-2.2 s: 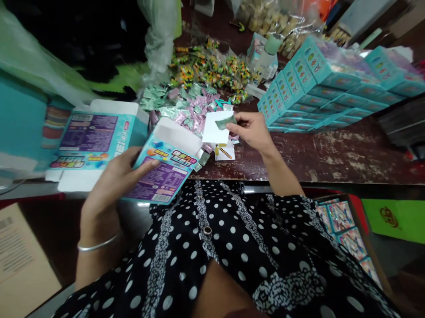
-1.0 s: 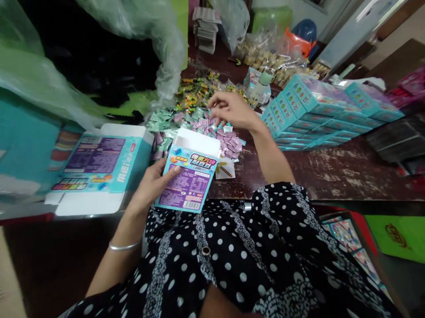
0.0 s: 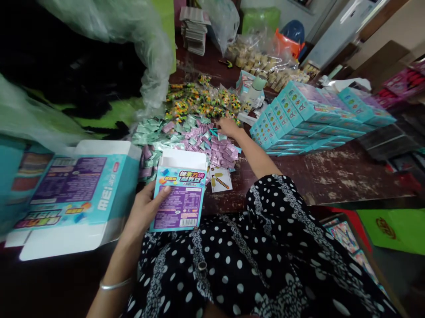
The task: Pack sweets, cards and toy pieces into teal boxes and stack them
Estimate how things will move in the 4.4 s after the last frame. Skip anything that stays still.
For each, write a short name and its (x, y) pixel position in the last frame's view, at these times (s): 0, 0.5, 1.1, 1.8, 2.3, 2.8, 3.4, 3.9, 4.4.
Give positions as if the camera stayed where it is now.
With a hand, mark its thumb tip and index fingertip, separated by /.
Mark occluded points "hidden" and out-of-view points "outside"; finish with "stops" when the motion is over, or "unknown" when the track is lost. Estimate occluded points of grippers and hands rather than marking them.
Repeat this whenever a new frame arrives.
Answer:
teal box with purple label: (179, 195) (176, 197) (172, 199) (152, 205) (163, 203) (163, 202) (176, 187) (178, 193) (179, 202)
teal plastic toy tool: hidden hidden (220, 100) (98, 110) (104, 111) (107, 102) (193, 102) (196, 130) (193, 154)
clear bag of colourful toy pieces: hidden hidden hidden (111, 134) (112, 134) (107, 130) (154, 128) (157, 154) (162, 161)
black plastic grid: hidden hidden hidden hidden hidden hidden (162, 89) (178, 141) (179, 150)
left hand: (172, 185)/(172, 181) (168, 187)/(167, 184) (161, 192)/(163, 189) (136, 199)/(141, 196) (146, 198)/(151, 196) (145, 196)/(149, 194) (163, 181)/(157, 179) (165, 186)/(159, 180) (166, 193)/(165, 186)
right hand: (220, 131)/(218, 130) (231, 123)/(232, 114) (210, 97)/(209, 101) (109, 130)/(108, 124) (98, 123)/(115, 125) (79, 115)/(111, 117) (145, 113)/(171, 113) (175, 154)/(181, 145) (178, 142)/(180, 136)

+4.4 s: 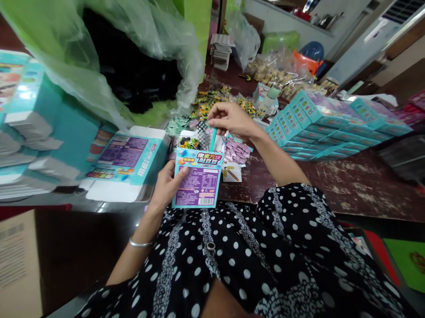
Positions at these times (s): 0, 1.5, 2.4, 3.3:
teal box with purple label: (197, 178) (206, 189) stops
left hand: (190, 166)/(187, 164) (192, 170)/(190, 162) (198, 168)/(191, 155) (200, 160)/(200, 163)
right hand: (204, 128)/(205, 125) (217, 159)/(212, 165) (216, 160)/(218, 150) (213, 163)/(204, 168)

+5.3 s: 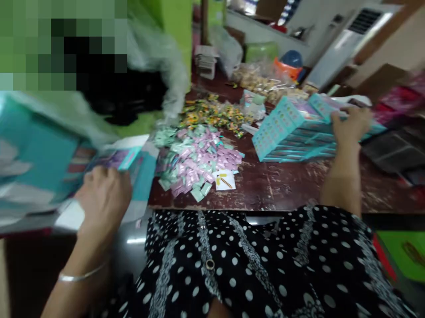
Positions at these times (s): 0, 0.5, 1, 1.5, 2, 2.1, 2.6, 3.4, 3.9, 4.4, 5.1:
teal box with purple label: (330, 109) (318, 108) stops
teal box with purple label: (114, 164) (147, 188) (181, 213) (188, 203) (185, 190) (186, 192) (188, 201) (189, 203) (188, 206) (169, 166) (152, 226)
right hand: (325, 110)/(330, 105) (254, 134)/(249, 119) (205, 210)/(202, 202) (195, 222)/(193, 210) (197, 164)/(189, 155) (195, 165)/(189, 163) (190, 170)/(199, 170) (189, 176)/(183, 180) (189, 188)/(178, 183) (208, 167)/(199, 153) (224, 213)/(222, 196)

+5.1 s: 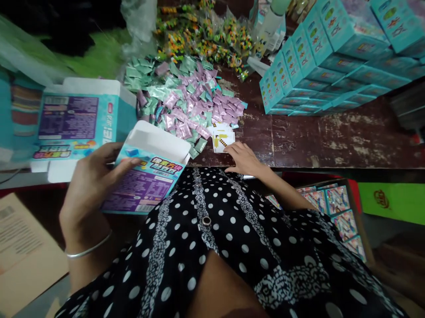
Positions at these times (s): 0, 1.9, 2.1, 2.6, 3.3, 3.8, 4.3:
teal box with purple label: (145, 175) hidden (141, 179) (140, 181) (135, 182) (138, 181) (139, 176)
white card with pickaxe picture: (224, 141) (228, 155) (228, 157) (230, 157) (231, 153) stops
green sweet packet: (201, 145) (201, 145) (201, 145) (201, 145) (201, 145) (196, 143) (211, 122)
right hand: (224, 168)/(223, 152) (231, 166)/(226, 159) (232, 168)/(226, 166) (229, 167)/(236, 169) (213, 142)/(206, 143) (200, 146)/(198, 147) (213, 126)/(208, 125)

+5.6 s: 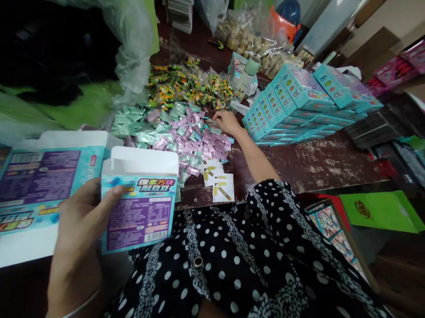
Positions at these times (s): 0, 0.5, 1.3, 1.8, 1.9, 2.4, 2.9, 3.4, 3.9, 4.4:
teal box with purple label: (139, 203) (135, 205) (110, 211) (102, 208) (99, 207) (98, 216) (152, 204) (165, 203) (170, 197) (176, 202)
teal plastic toy tool: hidden (205, 113) (192, 79) (91, 59) (92, 68) (105, 51) (191, 117) (213, 110) (167, 97) (164, 165)
clear bag of colourful toy pieces: hidden hidden hidden (99, 101) (99, 101) (147, 95) (210, 138) (159, 135) (176, 152) (181, 168)
black plastic grid: hidden hidden hidden hidden hidden (82, 55) (161, 140) hidden hidden hidden
left hand: (123, 185)/(119, 190) (120, 187)/(116, 184) (80, 202)/(79, 195) (62, 201)/(68, 193) (61, 198)/(70, 191) (65, 198)/(78, 194) (137, 174)/(138, 179) (153, 176)/(152, 177) (153, 178)/(152, 175) (159, 183)/(157, 179)
right hand: (219, 120)/(213, 121) (214, 118)/(209, 115) (189, 67)/(189, 62) (100, 80)/(104, 81) (103, 83)/(104, 79) (112, 53)/(104, 42) (182, 107)/(159, 104) (152, 90)/(156, 92) (185, 134)/(185, 125) (175, 164)/(187, 163)

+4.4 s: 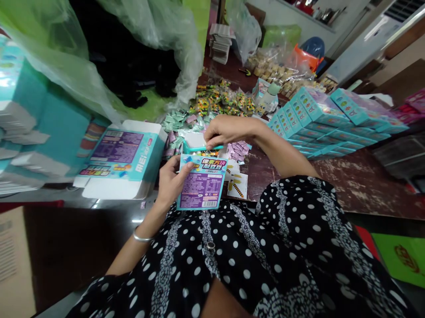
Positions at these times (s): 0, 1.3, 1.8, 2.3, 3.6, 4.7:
left hand: (193, 160)/(189, 161) (197, 166)/(191, 163) (196, 166)/(190, 163) (195, 167)/(190, 164) (190, 160)/(187, 165) (204, 156)/(202, 161)
right hand: (205, 150)/(214, 151) (205, 158)/(212, 160) (220, 164)/(213, 159) (221, 166)/(217, 161) (217, 161)/(218, 162) (213, 160)/(205, 163)

